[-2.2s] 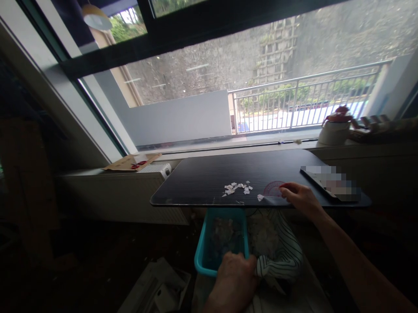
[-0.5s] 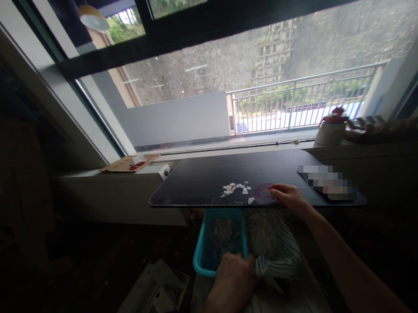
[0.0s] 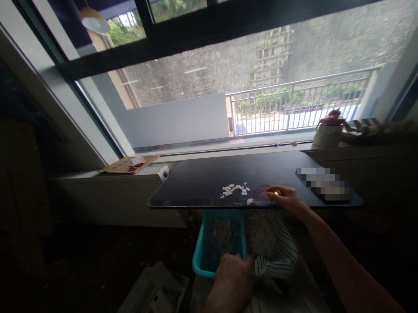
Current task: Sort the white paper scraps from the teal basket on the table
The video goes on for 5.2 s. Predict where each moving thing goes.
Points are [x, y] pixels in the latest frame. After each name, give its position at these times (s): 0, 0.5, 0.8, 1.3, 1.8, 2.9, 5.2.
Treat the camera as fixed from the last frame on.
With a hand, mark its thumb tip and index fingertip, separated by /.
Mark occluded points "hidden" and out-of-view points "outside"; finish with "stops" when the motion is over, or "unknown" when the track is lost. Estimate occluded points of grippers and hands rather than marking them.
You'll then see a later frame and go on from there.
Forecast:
right hand: [267, 193]/[266, 193] [268, 192]/[266, 191] [267, 193]/[266, 191] [267, 192]/[266, 189] [268, 193]/[266, 189] [268, 193]/[266, 190] [272, 186]/[269, 184]

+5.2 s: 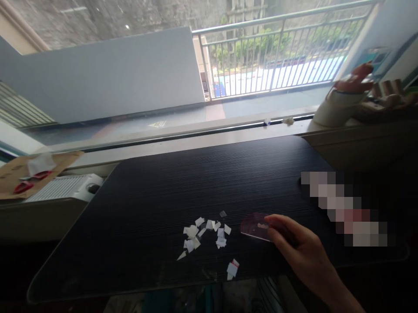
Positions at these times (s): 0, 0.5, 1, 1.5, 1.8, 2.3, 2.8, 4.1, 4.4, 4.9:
red transparent protractor: [258, 227] [257, 228] [259, 236] [250, 260] [251, 261] [253, 264] [241, 227] [229, 258] [227, 265] [235, 257]
right hand: [270, 231]/[265, 220] [271, 231]/[264, 221] [269, 237]/[261, 225] [260, 262]/[255, 244] [261, 262]/[256, 245] [262, 263]/[259, 246] [248, 235]/[246, 222] [237, 260]/[235, 245] [236, 266]/[234, 251] [246, 257]/[243, 243]

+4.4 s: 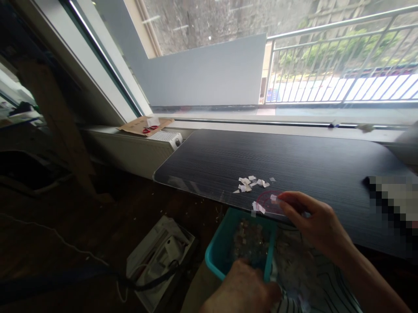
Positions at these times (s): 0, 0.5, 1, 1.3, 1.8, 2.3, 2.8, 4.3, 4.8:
teal plastic basket: [242, 246] [233, 242] [216, 239] [215, 238] [213, 237] [214, 236] [216, 239] [215, 236] [213, 235]
striped cloth bag: [312, 276] [303, 274] [279, 269] [278, 270] [281, 269] [282, 271] [283, 273] [283, 268] [278, 266]
red transparent protractor: [272, 203] [279, 203] [283, 202] [289, 192] [292, 214] [295, 204] [292, 193] [284, 207] [287, 202]
left hand: outside/[266, 304] [261, 310]/[257, 295] [236, 296]/[241, 292] [233, 293]/[239, 291] [232, 291]/[239, 292] [235, 287]/[240, 288] [235, 294]/[242, 291] [233, 286]/[239, 286] [233, 284]/[236, 285]
right hand: [281, 204]/[279, 199] [290, 203]/[288, 197] [292, 203]/[289, 198] [303, 200]/[300, 194] [307, 219]/[305, 213] [311, 216]/[308, 210] [304, 200]/[301, 195] [298, 209]/[292, 206] [304, 210]/[299, 206]

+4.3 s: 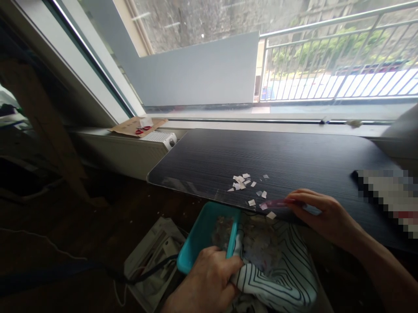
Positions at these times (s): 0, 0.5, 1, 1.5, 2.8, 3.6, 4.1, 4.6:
teal plastic basket: [210, 236] [208, 234] [209, 234] [210, 234] [210, 233] [209, 233] [228, 235] [236, 236]
striped cloth bag: [276, 263] [271, 261] [274, 262] [274, 263] [277, 260] [274, 263] [295, 268] [306, 269]
red transparent protractor: [276, 203] [279, 198] [285, 209] [288, 214] [271, 203] [280, 204] [280, 172] [272, 184]
left hand: [228, 283]/[234, 283] [228, 281]/[231, 282] [233, 279]/[234, 280] [232, 278]/[235, 280] [232, 277]/[237, 277] [230, 275]/[235, 276] [249, 291]/[252, 287] [263, 294]/[261, 287]
right hand: [289, 205]/[284, 202] [295, 205]/[290, 202] [303, 218]/[299, 212] [303, 221]/[297, 216] [288, 210]/[283, 207] [296, 213]/[292, 210] [290, 177]/[287, 173] [284, 193]/[277, 189]

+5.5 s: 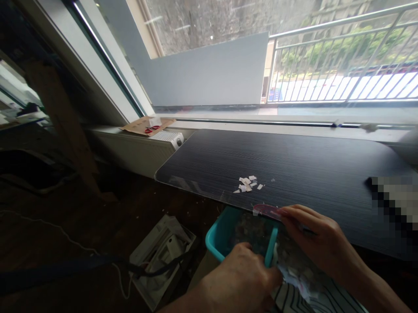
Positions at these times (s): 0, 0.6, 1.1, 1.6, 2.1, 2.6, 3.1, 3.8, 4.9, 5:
teal plastic basket: [242, 237] [231, 236] [220, 238] [220, 236] [219, 236] [217, 236] [217, 236] [217, 236] [256, 244] [255, 245]
striped cloth bag: [307, 280] [298, 266] [288, 268] [286, 269] [288, 272] [283, 268] [283, 269] [284, 270] [334, 290] [334, 291]
red transparent protractor: [269, 210] [260, 185] [282, 196] [289, 199] [293, 215] [282, 190] [277, 190] [280, 193] [287, 210] [286, 213]
pile of white paper scraps: [248, 183] [247, 183] [253, 188] stops
left hand: [275, 301]/[267, 288] [256, 300]/[253, 289] [244, 297]/[246, 292] [240, 294]/[245, 289] [236, 289]/[245, 286] [236, 290]/[243, 286] [238, 288]/[243, 286] [237, 289]/[242, 285] outside/[283, 305] outside/[282, 303]
right hand: [285, 220]/[278, 214] [272, 191]/[266, 190] [294, 200]/[289, 197] [305, 206]/[299, 201] [311, 221]/[305, 217] [295, 197]/[289, 193] [291, 195]/[285, 191] [291, 198]/[285, 194] [303, 216]/[298, 213] [302, 217]/[296, 213]

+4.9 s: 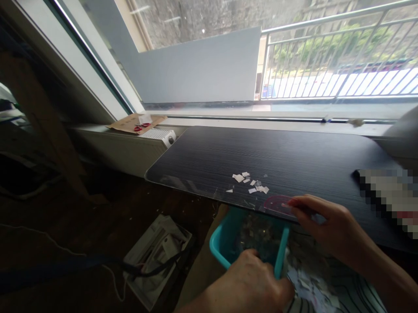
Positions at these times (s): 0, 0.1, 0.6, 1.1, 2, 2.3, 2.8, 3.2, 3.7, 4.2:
teal plastic basket: [250, 240] [249, 240] [245, 240] [230, 239] [229, 239] [228, 238] [221, 233] [222, 233] [221, 233] [225, 236]
striped cloth bag: [323, 280] [323, 281] [318, 276] [302, 270] [300, 274] [300, 275] [291, 269] [291, 268] [291, 269] [295, 271]
red transparent protractor: [280, 205] [279, 208] [280, 194] [278, 189] [302, 197] [303, 201] [305, 209] [297, 203] [298, 201] [285, 193]
left hand: outside/[276, 297] outside/[275, 296] outside/[270, 294] [254, 305]/[255, 294] [251, 302]/[256, 293] [248, 294]/[257, 289] [238, 282]/[250, 279] [238, 281]/[249, 278] [236, 282]/[248, 279] [244, 288]/[254, 284]
right hand: [294, 211]/[290, 207] [293, 211]/[287, 208] [291, 201]/[287, 197] [292, 194]/[286, 190] [315, 204]/[311, 199] [317, 207]/[311, 203] [320, 214]/[316, 210] [310, 207]/[304, 204] [314, 208]/[308, 204] [302, 200]/[295, 197]

